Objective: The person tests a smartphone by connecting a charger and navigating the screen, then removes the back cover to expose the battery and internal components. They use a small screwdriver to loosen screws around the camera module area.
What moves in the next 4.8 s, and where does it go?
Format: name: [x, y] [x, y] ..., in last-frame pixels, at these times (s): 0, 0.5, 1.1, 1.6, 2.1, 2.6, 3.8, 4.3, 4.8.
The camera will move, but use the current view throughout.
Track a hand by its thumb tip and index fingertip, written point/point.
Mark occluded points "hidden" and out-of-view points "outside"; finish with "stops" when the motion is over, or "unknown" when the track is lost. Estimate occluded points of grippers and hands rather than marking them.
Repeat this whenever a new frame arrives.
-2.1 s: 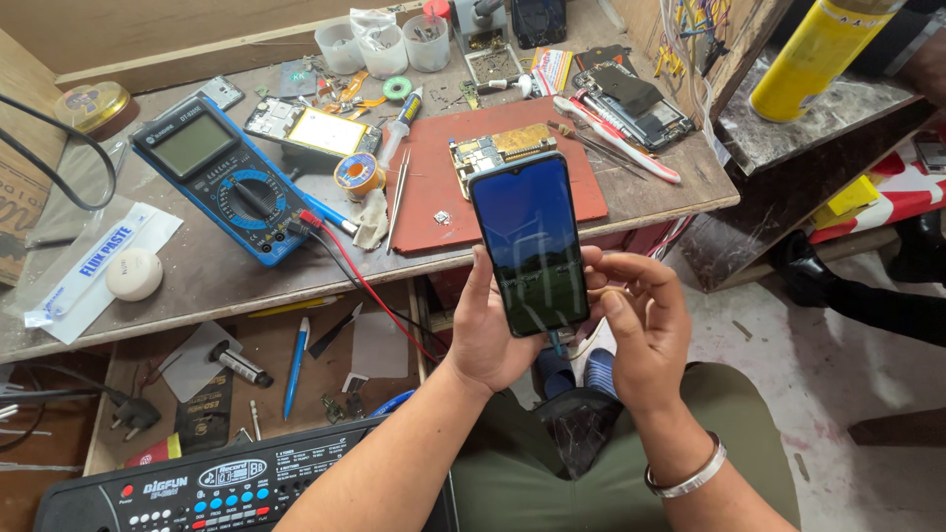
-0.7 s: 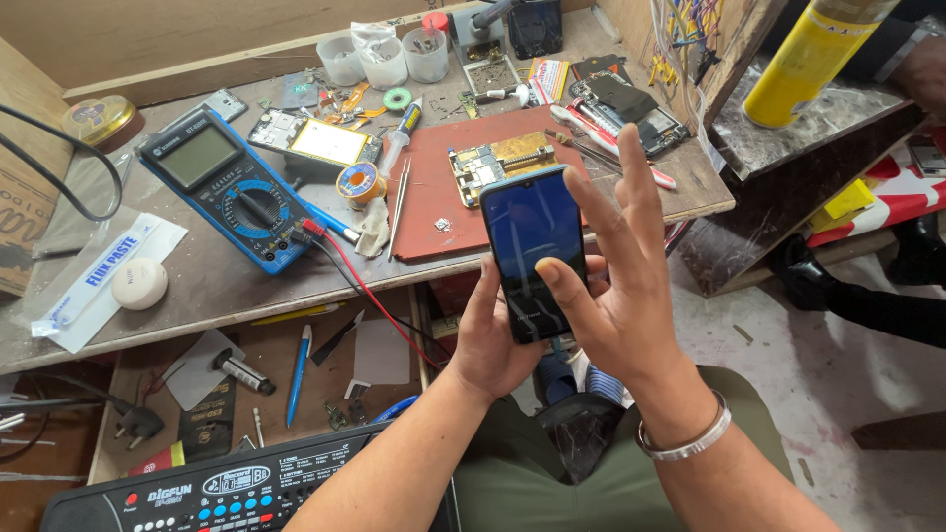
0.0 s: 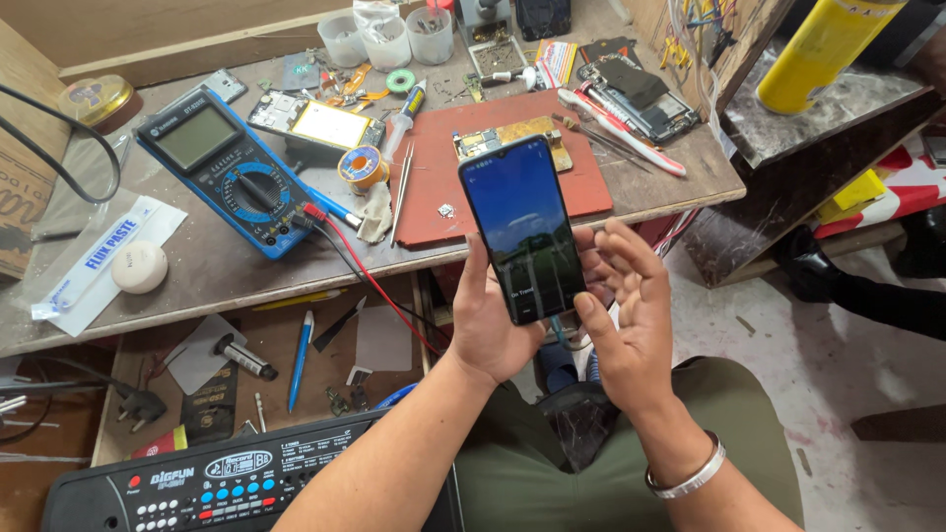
light blue smartphone: [523, 232] [519, 231] [519, 232] [519, 232] [516, 227] [508, 224] [511, 222] [506, 221] [500, 221]
charging cable with teal plug: [559, 330] [558, 331] [554, 320] [553, 312] [556, 315] [546, 330] [555, 314] [555, 311] [557, 307]
left hand: [466, 231]/[578, 232] [455, 232]/[561, 221] [454, 237]/[566, 220] [475, 244]/[560, 220] [462, 248]/[564, 226] [438, 261]/[561, 224] [435, 252]/[565, 219] [433, 249]/[558, 218] [468, 271]/[555, 231]
right hand: [580, 299]/[616, 233] [577, 342]/[593, 306] [565, 332]/[570, 294] [537, 312]/[536, 266] [570, 340]/[566, 303] [562, 353]/[562, 300] [563, 315]/[541, 313] [563, 317]/[548, 317] [559, 310]/[547, 321]

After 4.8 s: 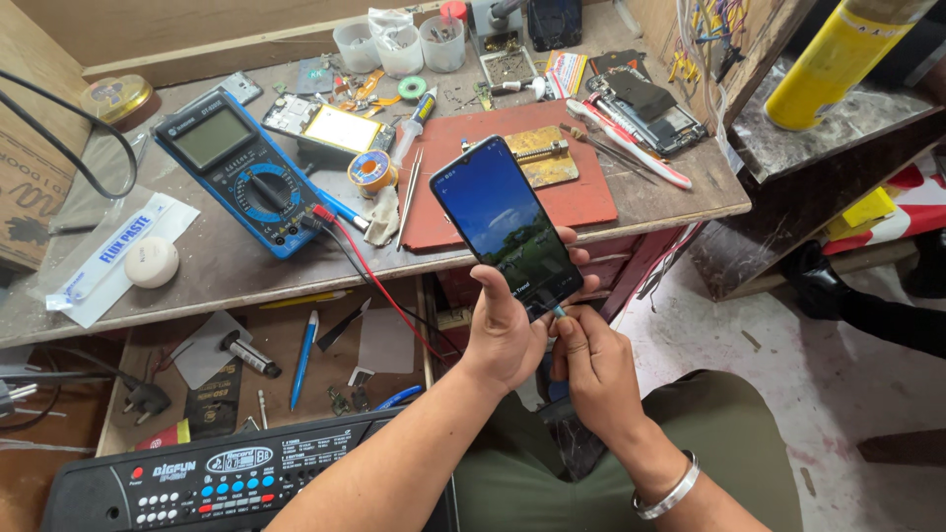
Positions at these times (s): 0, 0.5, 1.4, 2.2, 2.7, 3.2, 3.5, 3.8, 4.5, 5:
left hand: [472, 276]/[560, 239] [442, 252]/[553, 228] [443, 248]/[551, 224] stops
right hand: [562, 318]/[549, 329] [631, 341]/[621, 339] [536, 375]/[534, 368] stops

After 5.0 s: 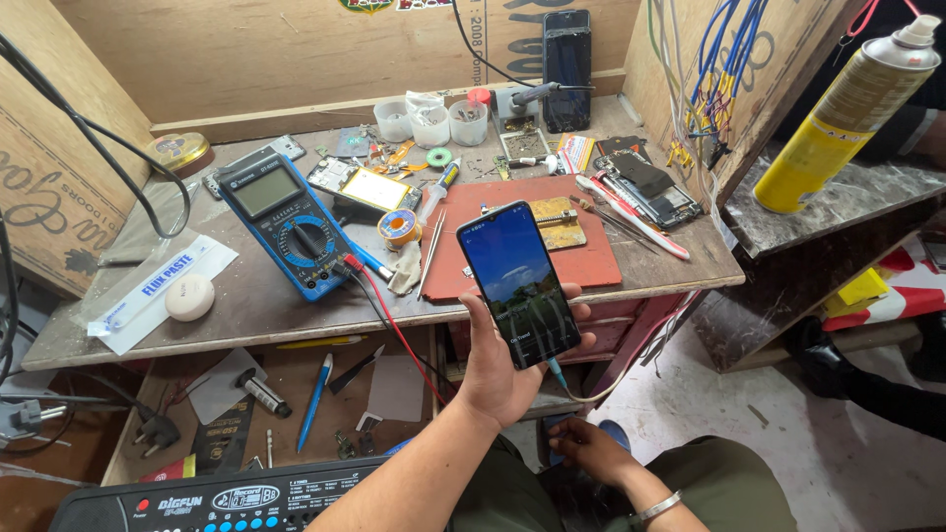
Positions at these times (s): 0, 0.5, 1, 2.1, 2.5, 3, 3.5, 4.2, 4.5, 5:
light blue smartphone: [519, 285] [518, 283] [521, 281] [518, 280] [517, 281] [515, 285] [517, 285] [533, 281] [540, 300] [573, 310]
left hand: [460, 294]/[559, 280] [458, 292]/[563, 284] [460, 289]/[571, 286] [459, 285]/[565, 283] [461, 285]/[566, 286] [460, 290]/[559, 286] [465, 290]/[558, 284] [502, 285]/[559, 277] [538, 314]/[546, 269] [562, 331]/[541, 277]
right hand: [540, 437]/[538, 430] [557, 448]/[567, 452] [568, 403]/[593, 365] [564, 394]/[561, 351] [566, 399]/[562, 356] [567, 398]/[558, 357] [573, 404]/[582, 358] [558, 406]/[561, 368] [549, 410]/[553, 379] [554, 412]/[564, 391]

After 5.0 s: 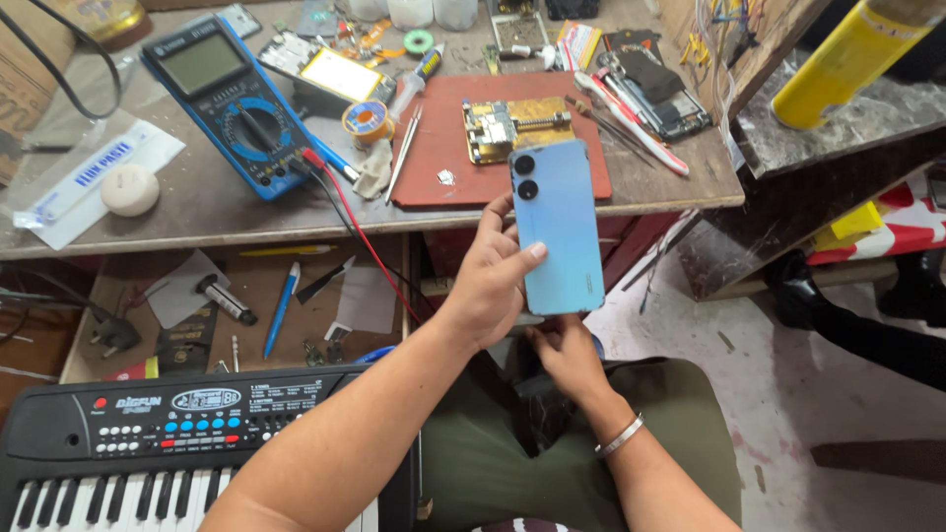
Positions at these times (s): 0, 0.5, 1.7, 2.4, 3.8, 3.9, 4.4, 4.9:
light blue smartphone: [557, 228] [565, 234] [588, 258] stops
light blue phone back cover: [557, 228] [565, 234] [588, 258] stops
left hand: [544, 248]/[526, 191] [536, 279]/[535, 194] [563, 295]/[560, 209] [550, 288]/[560, 215] [551, 282]/[564, 218] [551, 280]/[561, 218] [554, 273]/[563, 219] [546, 260]/[559, 225]
right hand: [531, 330]/[542, 311] [628, 304]/[597, 266] [613, 292]/[616, 247] [612, 295]/[614, 251] [611, 300]/[622, 251] stops

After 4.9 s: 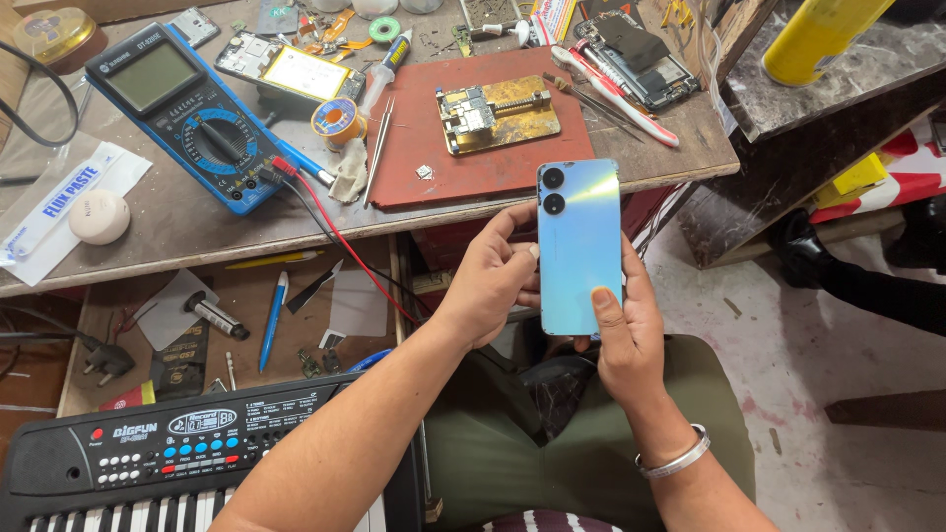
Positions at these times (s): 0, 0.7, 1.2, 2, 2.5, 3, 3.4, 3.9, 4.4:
light blue smartphone: [579, 247] [577, 253] [574, 254] [567, 274] [564, 273] [510, 247] [498, 240] [485, 233] [486, 235]
light blue phone back cover: [579, 247] [577, 253] [574, 254] [570, 274] [567, 272] [513, 246] [501, 237] [487, 227] [486, 226]
left hand: [537, 248]/[549, 209] [538, 244]/[543, 228] [534, 243]/[539, 235] [566, 286]/[559, 215] [568, 311]/[574, 224] [518, 270]/[509, 206] [527, 269]/[486, 196] [520, 261]/[463, 185] [517, 252]/[454, 183]
right hand: [600, 287]/[609, 231] [603, 291]/[609, 236] [602, 292]/[602, 238] [599, 299]/[577, 256] [600, 296]/[578, 257] [571, 284]/[578, 263] [535, 305]/[543, 278] [530, 292]/[529, 282] [533, 287]/[530, 271]

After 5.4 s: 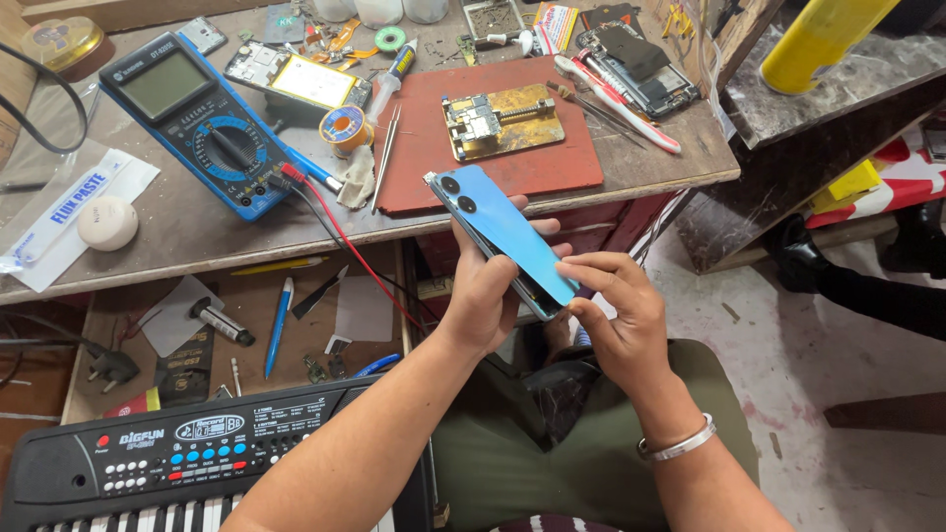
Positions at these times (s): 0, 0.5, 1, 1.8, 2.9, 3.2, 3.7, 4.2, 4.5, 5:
light blue smartphone: [500, 248] [479, 242] [471, 241] [475, 255] [520, 259] [526, 265] [537, 269] [543, 274] [545, 274] [549, 282]
light blue phone back cover: [507, 235] [486, 224] [482, 224] [492, 230] [534, 249] [548, 253] [564, 255] [573, 252] [588, 235] [587, 247]
left hand: [518, 255]/[507, 197] [496, 267]/[484, 190] [488, 252]/[496, 199] [474, 259]/[511, 215] [494, 259]/[558, 235] [510, 257]/[555, 266] [521, 264]/[572, 280] [523, 259]/[577, 274] [527, 258]/[585, 270] [528, 250]/[588, 265]
right hand: [561, 303]/[563, 265] [560, 300]/[550, 260] [556, 289]/[545, 266] [549, 293]/[534, 272] [566, 286]/[575, 253] [586, 281]/[577, 263] [595, 279]/[596, 262] [582, 269]/[570, 240] [595, 259]/[586, 242] [596, 264]/[582, 248]

